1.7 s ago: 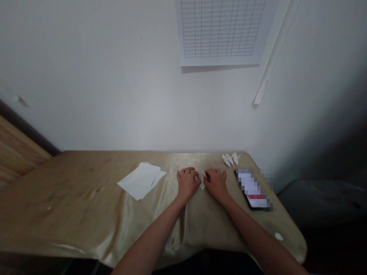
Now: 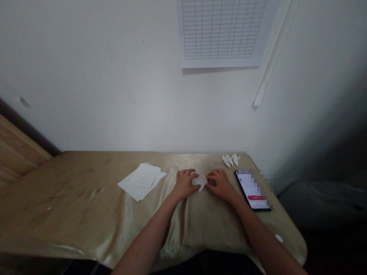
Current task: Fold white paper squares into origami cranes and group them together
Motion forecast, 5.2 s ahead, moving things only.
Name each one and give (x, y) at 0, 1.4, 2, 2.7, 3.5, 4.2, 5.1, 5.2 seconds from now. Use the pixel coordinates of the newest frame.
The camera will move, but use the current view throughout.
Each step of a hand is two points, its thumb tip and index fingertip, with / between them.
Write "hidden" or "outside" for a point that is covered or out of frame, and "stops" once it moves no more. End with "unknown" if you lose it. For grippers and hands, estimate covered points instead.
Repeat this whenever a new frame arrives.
left hand: (199, 187)/(200, 178) (200, 191)/(199, 177) (200, 191)/(199, 178) (200, 179)/(201, 175) (202, 181)/(200, 178) unknown

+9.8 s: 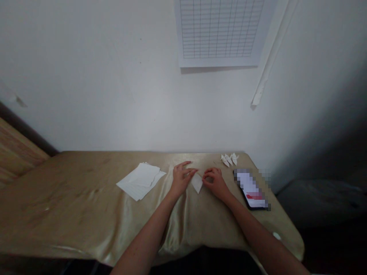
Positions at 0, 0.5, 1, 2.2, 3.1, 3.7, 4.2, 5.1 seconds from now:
left hand: (193, 171)/(197, 170) (194, 179)/(196, 175) unknown
right hand: (203, 179)/(203, 180) (206, 177)/(206, 177) (204, 179)/(204, 178) (199, 184)/(202, 180) (199, 190)/(202, 180) (202, 184)/(200, 184) stops

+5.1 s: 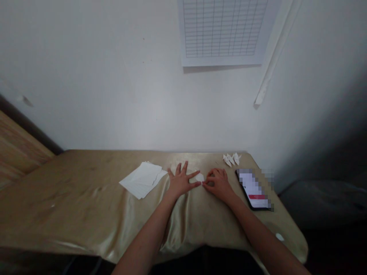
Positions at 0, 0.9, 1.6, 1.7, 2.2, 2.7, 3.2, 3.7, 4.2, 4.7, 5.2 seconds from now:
left hand: (201, 184)/(199, 172) (200, 182)/(194, 163) (202, 186)/(202, 173) (202, 185)/(201, 172) (198, 176)/(196, 167) (197, 177)/(197, 168) (193, 177)/(193, 175) (193, 172)/(193, 172) (197, 176)/(197, 169) (198, 180)/(198, 172) (198, 181)/(199, 178)
right hand: (203, 184)/(204, 185) (203, 184)/(204, 185) (204, 184)/(204, 184) (204, 184)/(204, 184) (204, 184)/(205, 185) (204, 184)/(203, 182) (206, 183)/(204, 178) (206, 181)/(205, 180) (213, 176)/(212, 176) (204, 184)/(203, 183) (205, 184)/(201, 178)

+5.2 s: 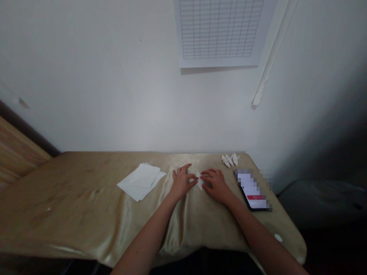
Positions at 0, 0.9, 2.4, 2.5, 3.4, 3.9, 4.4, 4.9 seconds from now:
left hand: (196, 182)/(198, 180) (197, 185)/(198, 180) (199, 191)/(198, 187) unknown
right hand: (204, 185)/(199, 179) (203, 186)/(201, 181) (204, 188)/(202, 189) (204, 187)/(202, 188) (205, 183)/(202, 184) (205, 186)/(202, 186) (205, 184)/(203, 186) (205, 181)/(204, 181)

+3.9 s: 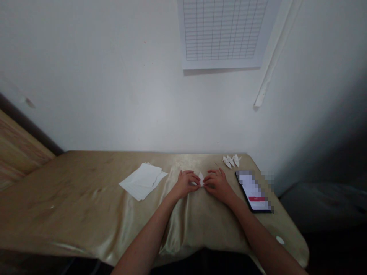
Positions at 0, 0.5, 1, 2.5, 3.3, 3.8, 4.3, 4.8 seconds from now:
left hand: (199, 188)/(201, 187) (202, 187)/(202, 184) (200, 186)/(202, 181) (201, 181)/(200, 181) (200, 183)/(200, 180) (202, 181)/(201, 179) stops
right hand: (206, 186)/(203, 187) (206, 185)/(205, 186) (206, 181)/(205, 182) (206, 180)/(207, 180) stops

